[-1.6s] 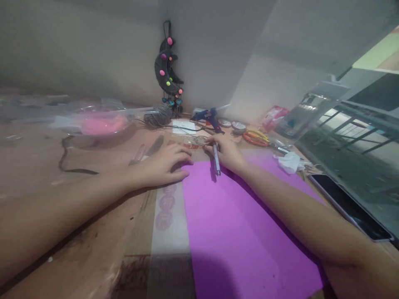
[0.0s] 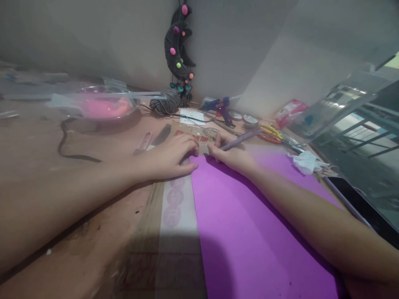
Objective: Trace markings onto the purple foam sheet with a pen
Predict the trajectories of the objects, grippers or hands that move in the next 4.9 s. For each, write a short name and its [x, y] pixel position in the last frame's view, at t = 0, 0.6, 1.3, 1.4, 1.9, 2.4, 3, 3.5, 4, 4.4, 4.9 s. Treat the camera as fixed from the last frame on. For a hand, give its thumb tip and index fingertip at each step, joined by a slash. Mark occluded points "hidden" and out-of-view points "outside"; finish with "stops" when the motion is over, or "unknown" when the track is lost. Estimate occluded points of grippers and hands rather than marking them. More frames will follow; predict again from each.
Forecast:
lavender pen: [236, 141] [237, 141] [239, 139] [239, 138] [239, 140] [240, 138] [240, 137] [262, 125] [259, 151] [269, 150] [255, 151]
right hand: [207, 147]/[218, 150] [208, 146]/[219, 150] [216, 149]/[225, 150] [216, 149]/[225, 150] [212, 145]/[223, 150] [218, 151]/[228, 150] [219, 153]/[231, 152] [225, 128]/[237, 139] [217, 151]/[232, 154] [232, 138]/[237, 145] [223, 153]/[235, 156]

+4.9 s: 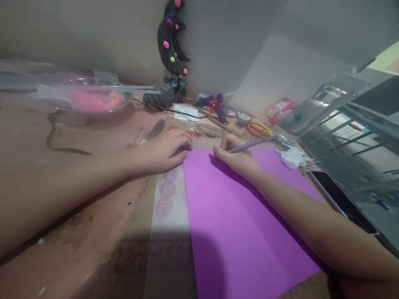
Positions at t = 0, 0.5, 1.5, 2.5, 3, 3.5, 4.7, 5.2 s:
lavender pen: [244, 146] [242, 146] [243, 147] [264, 144] [219, 137] [252, 179] [231, 173] [256, 150]
left hand: [187, 153]/[188, 153] [187, 153]/[188, 152] [187, 153]/[188, 153] [188, 152]/[191, 154] [202, 186]/[207, 181] [203, 184]/[214, 180] [203, 183]/[213, 180] [183, 142]/[181, 143]
right hand: [215, 147]/[226, 151] [211, 147]/[225, 152] [216, 152]/[228, 155] [229, 134]/[230, 140] [209, 129]/[212, 132] [224, 163]/[222, 162] [218, 158]/[217, 158] [219, 147]/[223, 146]

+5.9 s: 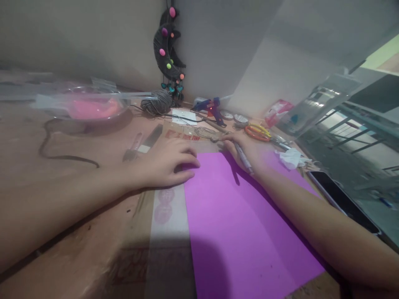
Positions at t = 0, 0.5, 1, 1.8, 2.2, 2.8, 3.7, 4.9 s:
lavender pen: [243, 157] [229, 150] [237, 176] [241, 172] [232, 156] [257, 153] [251, 145] [235, 146]
right hand: [226, 141]/[221, 142] [215, 139]/[216, 137] [214, 163]/[210, 163] [213, 162]/[211, 163] [220, 142]/[219, 141] [225, 144]/[212, 157] [217, 146]/[223, 146] [206, 147]/[218, 151]

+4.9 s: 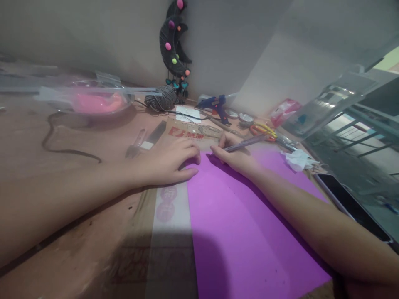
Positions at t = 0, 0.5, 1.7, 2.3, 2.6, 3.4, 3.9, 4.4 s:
lavender pen: [241, 145] [242, 144] [245, 145] [241, 151] [236, 150] [231, 176] [241, 169] [248, 154]
left hand: [196, 170]/[195, 166] [197, 170]/[195, 166] [192, 155]/[192, 155] [190, 156]/[191, 155] [193, 164]/[198, 160] [195, 164]/[204, 168] [195, 165]/[203, 168] [197, 164]/[205, 163]
right hand: [210, 146]/[223, 150] [215, 149]/[227, 150] [220, 155]/[232, 155] [228, 135]/[224, 135] [222, 141]/[223, 139] [215, 157]/[216, 159] [216, 160]/[217, 162] [218, 145]/[222, 144]

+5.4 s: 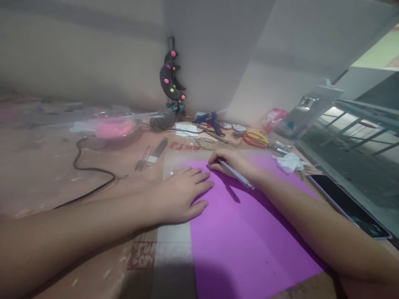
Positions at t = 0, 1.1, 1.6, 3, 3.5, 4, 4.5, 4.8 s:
lavender pen: [236, 174] [231, 165] [237, 154] [229, 148] stops
left hand: [205, 202]/[210, 187] [206, 193]/[209, 181] [248, 233]/[254, 223] [188, 168]/[188, 167] stops
right hand: [208, 166]/[209, 166] [210, 152]/[211, 152] [215, 146]/[217, 145] [205, 152]/[214, 153] [198, 152]/[211, 155] [202, 152]/[211, 154] stops

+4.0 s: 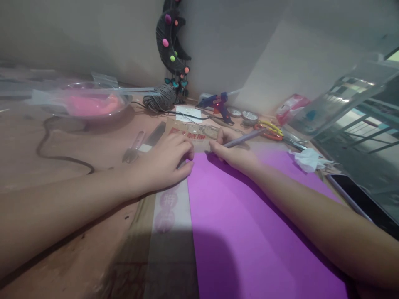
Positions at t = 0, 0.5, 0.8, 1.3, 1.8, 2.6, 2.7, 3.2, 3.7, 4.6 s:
lavender pen: [239, 140] [241, 139] [241, 139] [242, 139] [250, 134] [241, 152] [242, 154] [242, 155] stops
left hand: [192, 161]/[189, 162] [191, 161]/[189, 162] [191, 161]/[188, 162] [191, 161]/[189, 162] [192, 161]/[189, 162] [217, 201]/[213, 197] [215, 196]/[213, 195] [217, 192]/[208, 195] stops
right hand: [208, 143]/[221, 146] [213, 146]/[225, 146] [211, 144]/[223, 146] [215, 147]/[226, 147] [215, 141]/[228, 145] [262, 99]/[268, 127] [258, 99]/[265, 128] [256, 113]/[268, 131] [264, 103]/[270, 129] [265, 104]/[272, 131]

